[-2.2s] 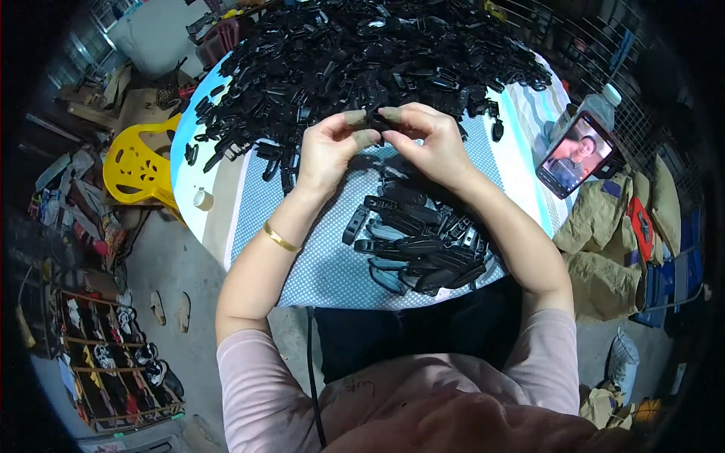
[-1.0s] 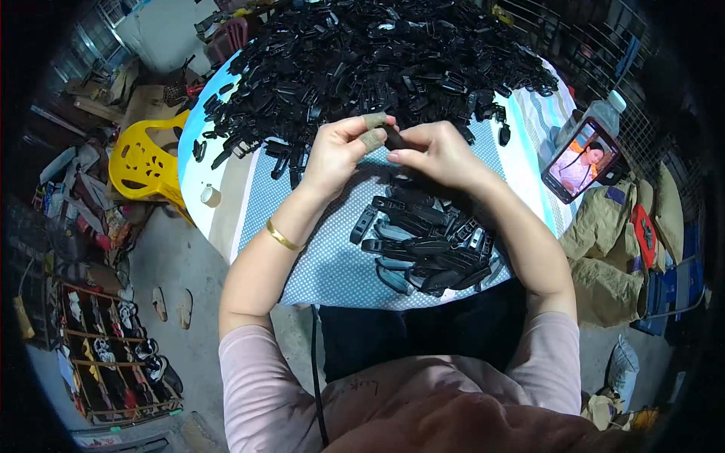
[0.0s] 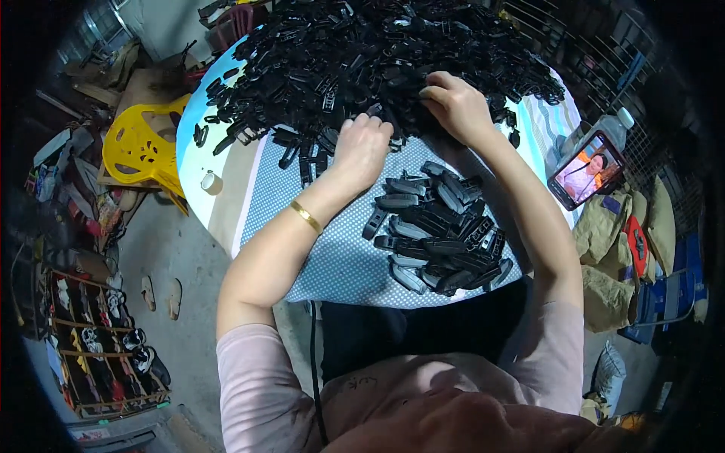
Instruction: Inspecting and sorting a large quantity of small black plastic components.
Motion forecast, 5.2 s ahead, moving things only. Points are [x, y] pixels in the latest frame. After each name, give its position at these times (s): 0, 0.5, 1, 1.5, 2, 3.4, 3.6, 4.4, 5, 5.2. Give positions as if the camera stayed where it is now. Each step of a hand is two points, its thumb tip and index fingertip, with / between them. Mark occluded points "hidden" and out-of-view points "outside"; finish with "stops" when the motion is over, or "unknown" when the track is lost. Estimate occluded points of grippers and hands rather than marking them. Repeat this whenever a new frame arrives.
black plastic clip: hidden [465, 115] [407, 122] [411, 132] [408, 131] hidden hidden hidden hidden hidden
black plastic clip: hidden hidden hidden hidden hidden [422, 106] [409, 118] [403, 120] [408, 122] [417, 129]
left hand: [378, 140]/[383, 134] [381, 133]/[385, 115] [400, 129]/[403, 107] [405, 131]/[405, 116] [394, 117]/[402, 107] [395, 127]/[400, 112] [399, 117]/[411, 110] [399, 135]/[396, 112] [402, 128]/[405, 106] [404, 127]/[410, 106]
right hand: [428, 102]/[427, 94] [461, 87]/[460, 94] [416, 125]/[407, 110] [416, 122]/[411, 117] [402, 151]/[407, 146] [437, 105]/[430, 90] [420, 126]/[415, 105] [415, 138]/[409, 115] [413, 140]/[418, 120] [410, 142]/[419, 131]

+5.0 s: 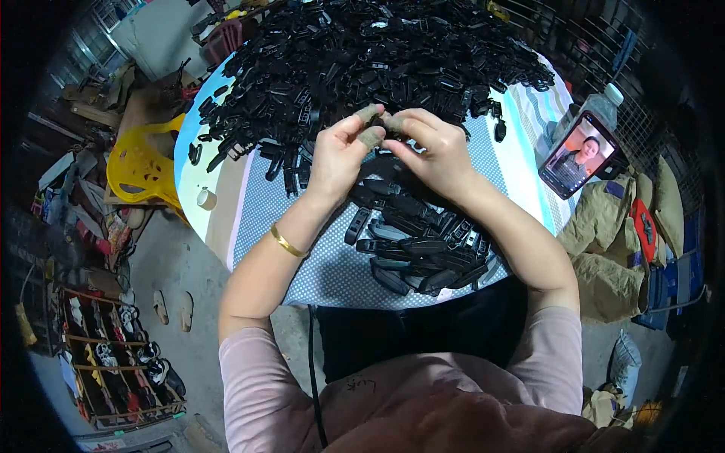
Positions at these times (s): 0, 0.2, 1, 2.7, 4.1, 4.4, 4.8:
black plastic clip: hidden hidden hidden hidden [454, 78] [406, 109] [404, 113]
left hand: [376, 132]/[379, 109] [376, 130]/[382, 108] [417, 213]/[432, 167] [371, 126]/[368, 100] [382, 127]/[390, 112] [390, 115]/[398, 102] [396, 116]/[402, 102]
right hand: [387, 142]/[390, 122] [386, 145]/[396, 133] [407, 169]/[410, 158] [375, 151]/[381, 152] [449, 75]/[452, 68] [413, 119]/[412, 99] [414, 126]/[414, 108]

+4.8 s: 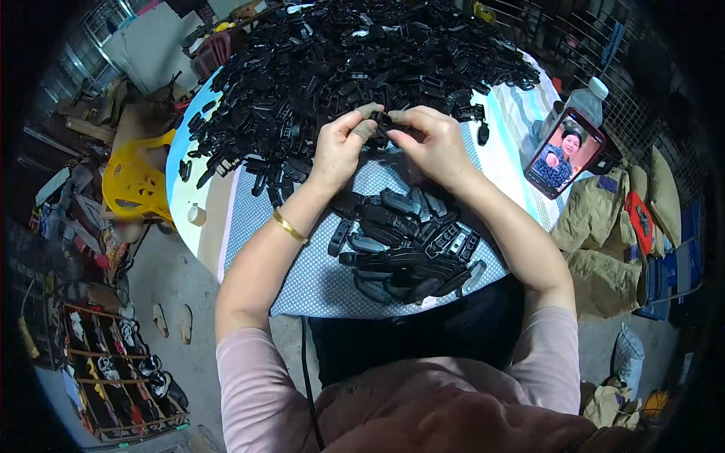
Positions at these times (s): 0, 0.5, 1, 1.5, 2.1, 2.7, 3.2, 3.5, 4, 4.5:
black plastic clip: [383, 122] [391, 138] hidden hidden hidden hidden hidden hidden hidden hidden
black plastic clip: hidden hidden hidden [437, 76] [394, 118] [384, 130] [390, 127] [391, 126] [390, 131] hidden
left hand: [374, 126]/[381, 111] [377, 129]/[386, 116] [418, 196]/[433, 161] [366, 143]/[372, 125] [377, 123]/[376, 114] [365, 107]/[386, 111] [385, 137]/[390, 115] [387, 132]/[387, 111] [377, 128]/[385, 104] [437, 247]/[466, 225]
right hand: [393, 135]/[392, 117] [380, 154]/[392, 151] [436, 73]/[433, 60] [436, 82]/[440, 71] [405, 119]/[401, 109] [391, 133]/[389, 124] [400, 127]/[394, 123] [398, 130]/[401, 123] [383, 152]/[390, 142] [362, 144]/[368, 129]

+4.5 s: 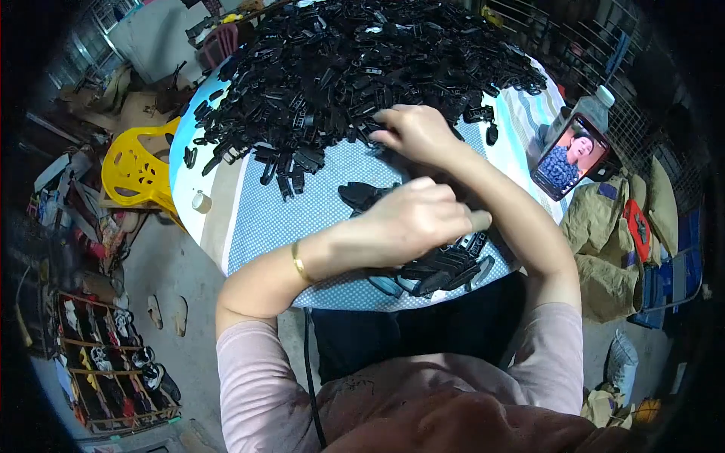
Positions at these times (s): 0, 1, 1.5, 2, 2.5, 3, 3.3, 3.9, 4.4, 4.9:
black plastic clip: [375, 126] [398, 116] [396, 117] [403, 129] [401, 124] hidden hidden hidden hidden hidden
black plastic clip: hidden hidden hidden hidden hidden hidden [451, 71] [396, 115] stops
left hand: [449, 240]/[479, 218] [388, 122]/[390, 104] [395, 120]/[390, 98] [391, 119]/[398, 103] [400, 136]/[410, 105] [440, 224]/[460, 194] [405, 138]/[411, 118] [393, 125]/[383, 108] [386, 122]/[391, 108] [388, 123]/[384, 98]
right hand: [375, 137]/[381, 123] [411, 118]/[407, 101] [403, 132]/[406, 113] [389, 141]/[399, 149] [416, 130]/[412, 114] [446, 90]/[438, 80] [443, 83]/[445, 67] [402, 118]/[409, 109] [400, 123]/[403, 104] [396, 129]/[398, 114]

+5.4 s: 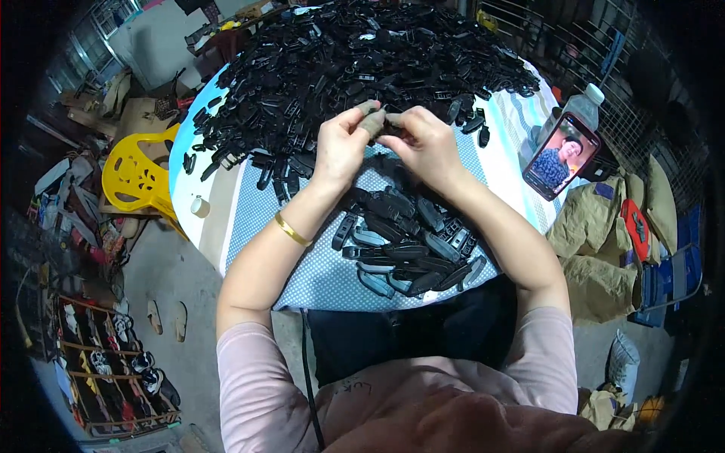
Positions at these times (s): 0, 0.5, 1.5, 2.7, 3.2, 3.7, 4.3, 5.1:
small heap of black plastic clips: [408, 236] [408, 236] [408, 236] [408, 236] [408, 236] [408, 236] [431, 282] [461, 258]
black plastic clip: hidden hidden [432, 103] [389, 117] [397, 121] [395, 134] hidden hidden
left hand: [380, 119]/[379, 106] [376, 116]/[385, 105] [396, 146]/[404, 131] [382, 121]/[384, 104] [386, 118]/[389, 103] [382, 124]/[393, 115] [429, 309]/[430, 238] [442, 268]/[439, 208]
right hand: [386, 136]/[392, 118] [386, 144]/[392, 138] [432, 95]/[423, 93] [394, 133]/[396, 109] [391, 131]/[396, 116] [399, 154]/[396, 153] [446, 300]/[438, 245] [448, 267]/[453, 209]

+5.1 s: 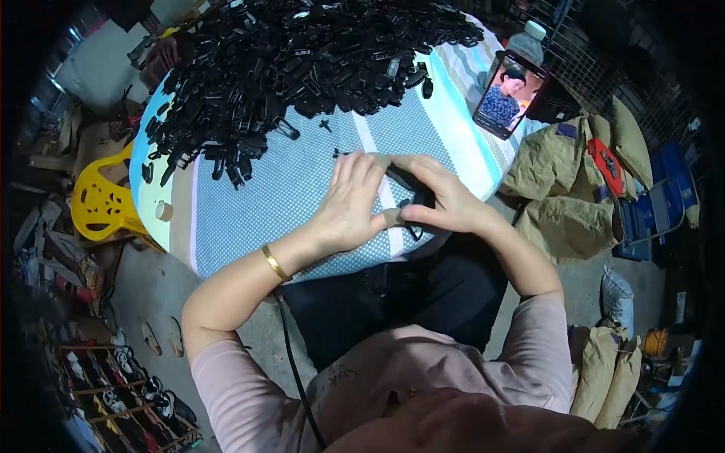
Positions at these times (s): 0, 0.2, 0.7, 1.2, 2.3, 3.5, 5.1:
small heap of black plastic clips: [415, 202] [417, 237] hidden hidden hidden hidden hidden
black plastic clip: hidden hidden hidden hidden [362, 88] [336, 96] [335, 118]
left hand: [402, 217]/[387, 160] [411, 261]/[416, 205] outside [156, 166]/[162, 145] [331, 166]/[324, 133] [312, 107]/[325, 101] [317, 117]/[327, 99]
right hand: [407, 215]/[401, 158] [422, 260]/[418, 201] [402, 219]/[396, 199] [208, 147]/[199, 117] [364, 100]/[362, 84] [353, 100]/[339, 89] [328, 137]/[337, 124]

